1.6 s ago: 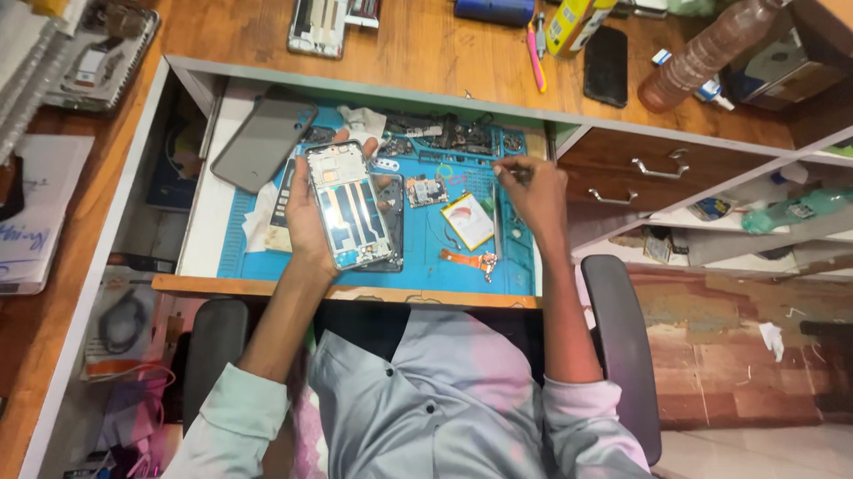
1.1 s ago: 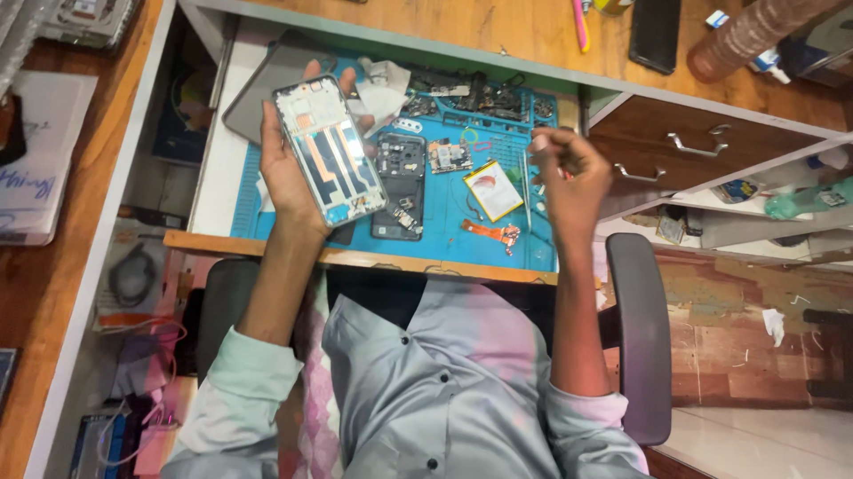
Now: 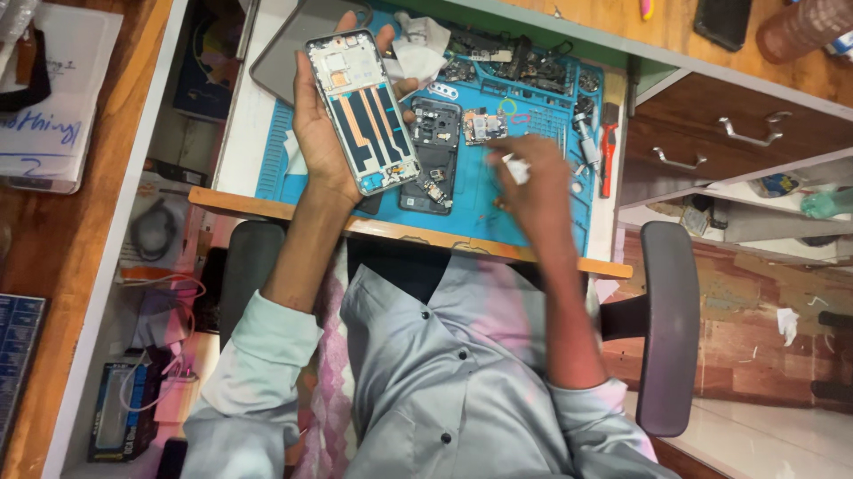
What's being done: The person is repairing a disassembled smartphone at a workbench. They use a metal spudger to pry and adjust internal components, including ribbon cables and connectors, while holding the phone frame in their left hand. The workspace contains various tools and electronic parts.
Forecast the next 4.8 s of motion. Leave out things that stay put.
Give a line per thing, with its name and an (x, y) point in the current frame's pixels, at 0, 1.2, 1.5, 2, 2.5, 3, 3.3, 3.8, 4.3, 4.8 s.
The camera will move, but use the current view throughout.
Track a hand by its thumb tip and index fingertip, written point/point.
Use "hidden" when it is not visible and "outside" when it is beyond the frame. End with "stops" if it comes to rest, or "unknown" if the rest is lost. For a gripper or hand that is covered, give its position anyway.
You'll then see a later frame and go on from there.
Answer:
silver smartphone frame with copper ribbon cables: (363, 113) (375, 119) (421, 149) (427, 152) (423, 150) (414, 150) (403, 154) (415, 147) (431, 165) (429, 162)
tiny camera module: hidden hidden (507, 141) (497, 131) (473, 132) (477, 131) (477, 132) (509, 129) (505, 151) (490, 151)
left hand: (294, 58)/(351, 11) (310, 56)/(374, 14) (373, 79)/(449, 55) (433, 103)/(449, 61) (468, 145)/(445, 66) (451, 138)/(432, 78) (436, 141)/(419, 89) (426, 100)/(445, 84) (454, 139)/(469, 90) (453, 141)/(466, 84)
right hand: (490, 164)/(488, 144) (452, 172)/(450, 160) (516, 150)/(517, 139) (507, 140)/(507, 126) (481, 140)/(479, 128) (491, 145)/(479, 133) (492, 144)/(478, 130) (515, 140)/(525, 117) (516, 159)/(517, 152) (502, 164)/(507, 153)

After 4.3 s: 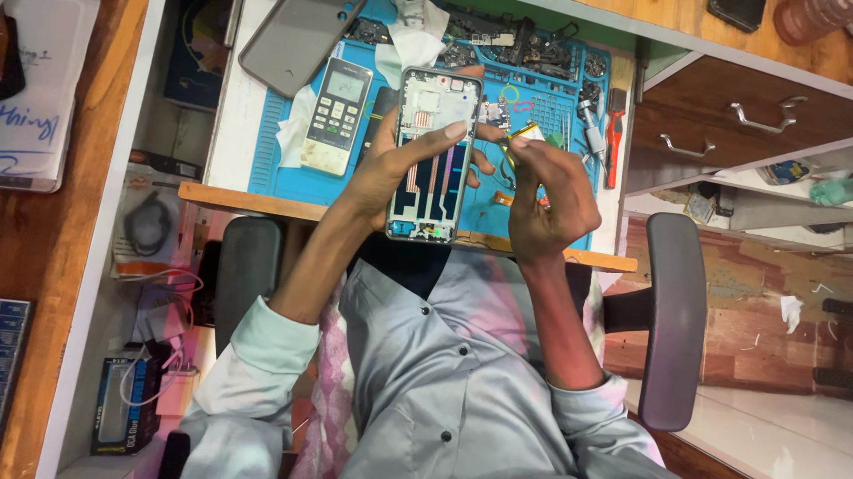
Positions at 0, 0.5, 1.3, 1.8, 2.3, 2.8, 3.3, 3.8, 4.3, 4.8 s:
silver smartphone frame with copper ribbon cables: (433, 156) (431, 152) (435, 157) (434, 159) (435, 161) (438, 162) (449, 164) stops
tiny camera module: (510, 141) (495, 140) (474, 98) (473, 100) (475, 103) (482, 103) (493, 106) hidden hidden hidden
left hand: (457, 128)/(474, 75) (456, 131)/(470, 69) (468, 133)/(484, 80) (469, 132)/(483, 79) (470, 135)/(487, 84) (473, 132)/(486, 90) (463, 126)/(493, 81) (465, 135)/(491, 89) (470, 132)/(488, 95) (466, 129)/(490, 88)
right hand: (522, 149)/(523, 142) (508, 154)/(513, 143) (484, 110)/(498, 82) (485, 112)/(489, 94) (484, 116)/(491, 97) (486, 123)/(484, 103) (507, 117)/(503, 88) (502, 112)/(492, 106) (494, 115)/(483, 109) (512, 115)/(495, 102)

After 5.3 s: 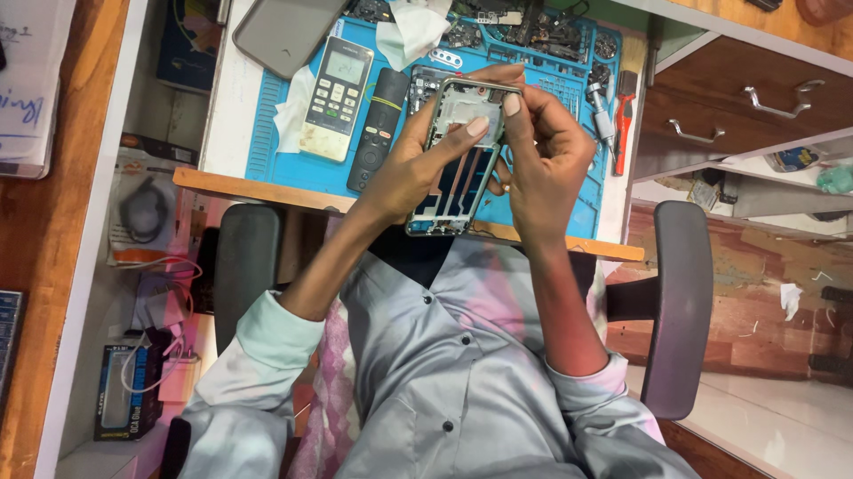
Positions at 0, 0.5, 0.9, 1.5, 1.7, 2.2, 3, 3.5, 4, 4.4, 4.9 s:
silver smartphone frame with copper ribbon cables: (460, 157) (460, 157) (463, 160) (459, 159) (459, 162) (461, 162) (453, 150) (403, 123) (339, 87) (345, 93) (346, 94)
tiny camera module: hidden hidden hidden hidden hidden (506, 100) (493, 84) hidden hidden hidden hidden
left hand: (476, 125)/(503, 77) (475, 123)/(503, 77) (482, 128)/(503, 83) (475, 120)/(502, 72) (482, 125)/(507, 72) (486, 135)/(500, 68) (498, 161)/(488, 59) (399, 74)/(417, 7) (259, 17)/outside (275, 18)/(353, 14) (281, 26)/(355, 6)
right hand: (512, 98)/(498, 93) (511, 104)/(498, 94) (515, 103)/(502, 103) (515, 102)/(501, 99) (501, 101)/(489, 97) (526, 100)/(530, 73) (544, 141)/(536, 134) outside (473, 158)/(468, 145) (435, 186)/(444, 164) (453, 165)/(450, 151)

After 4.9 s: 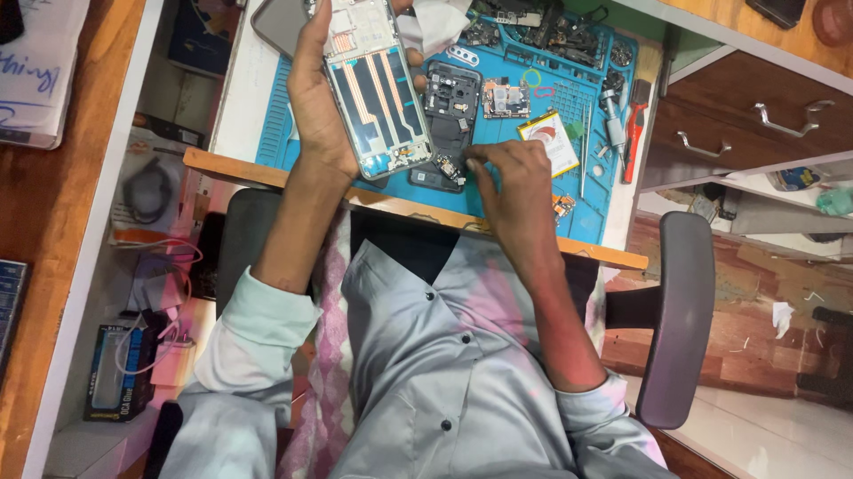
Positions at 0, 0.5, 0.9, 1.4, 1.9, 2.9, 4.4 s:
silver smartphone frame with copper ribbon cables: (372, 85) (368, 88) (372, 90) (377, 93) (377, 95) (382, 95) (447, 139)
small charging circuit board: (450, 169) (452, 169) (449, 166) (447, 163) (455, 150) hidden hidden
tiny black phone component: hidden hidden hidden hidden hidden (444, 162) (515, 181)
left hand: (313, 11)/outside (307, 13)/(388, 14) (316, 13)/(390, 19) (323, 17)/(396, 29) (323, 22)/(398, 28) (328, 17)/(400, 27) (427, 70)/(475, 42)
right hand: (471, 164)/(469, 150) (453, 186)/(462, 165) (460, 167)/(463, 155) (460, 161)/(469, 147) (463, 161)/(470, 141) (448, 171)/(455, 157) (523, 187)/(532, 177)

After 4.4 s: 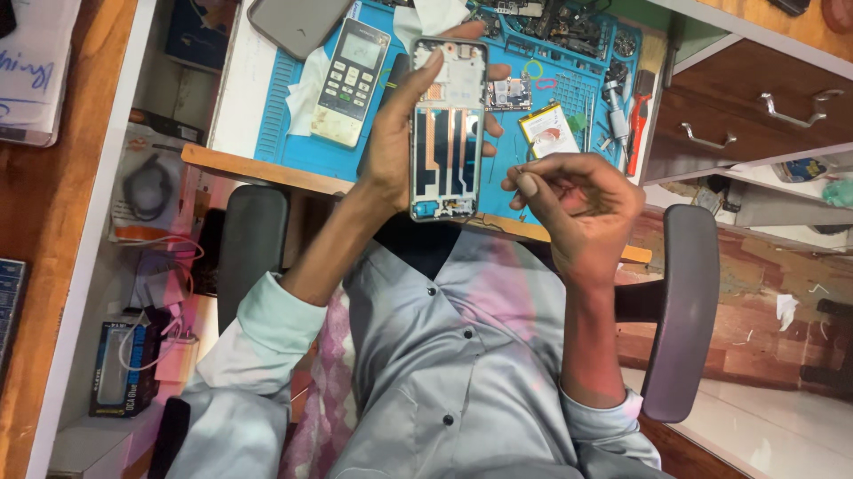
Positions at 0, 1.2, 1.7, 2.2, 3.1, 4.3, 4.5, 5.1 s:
silver smartphone frame with copper ribbon cables: (448, 130) (468, 158) (468, 160) (468, 161) (466, 164) (469, 157) (469, 158) (479, 166)
tiny black phone component: (517, 173) (481, 86) (483, 86) (483, 88) hidden hidden hidden hidden
left hand: (427, 58)/(476, 30) (447, 77)/(515, 77) (448, 82)/(514, 81) (451, 87)/(516, 89) (443, 84)/(513, 81) (437, 80)/(514, 74) (438, 73)/(523, 71) (459, 104)/(510, 102)
right hand: (525, 179)/(534, 169) (490, 99)/(499, 80) (494, 95)/(505, 85) (495, 95)/(502, 95) (472, 131)/(480, 93) (450, 157)/(482, 99) (499, 129)/(543, 69) (507, 111)/(505, 89)

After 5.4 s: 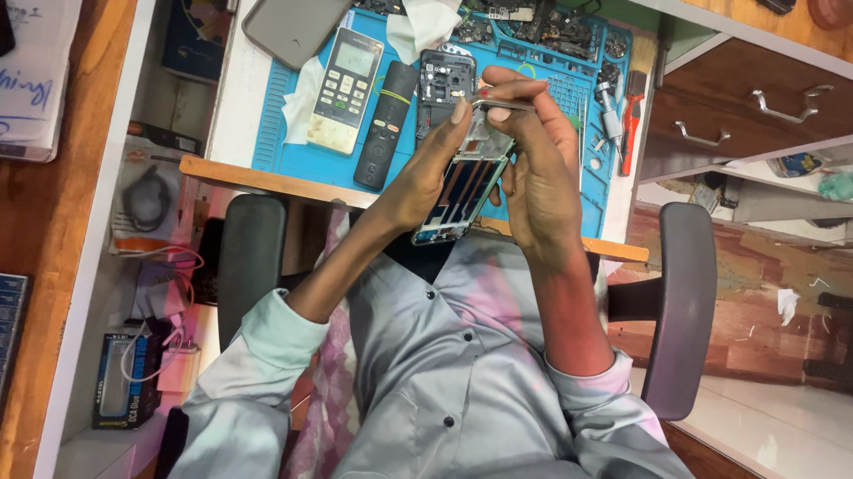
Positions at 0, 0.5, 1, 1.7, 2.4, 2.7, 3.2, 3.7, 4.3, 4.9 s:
silver smartphone frame with copper ribbon cables: (472, 172) (472, 174) (323, 86) (369, 96) (377, 102) (384, 109) (389, 113) (374, 104) (432, 91) (433, 89)
left hand: (463, 143)/(487, 106) (458, 109)/(503, 108) (228, 4)/(330, 7) (290, 18)/(396, 27) (297, 31)/(393, 20) (307, 47)/(401, 41) (311, 66)/(399, 52) (281, 66)/(371, 29) (451, 100)/(399, 27) (481, 147)/(357, 20)
right hand: (503, 114)/(492, 87) (498, 114)/(487, 83) (581, 91)/(577, 60) (440, 167)/(438, 157) (452, 183)/(449, 150) (435, 180)/(436, 157) (428, 181)/(435, 166) (452, 166)/(455, 148) (479, 156)/(501, 124) (491, 153)/(514, 113)

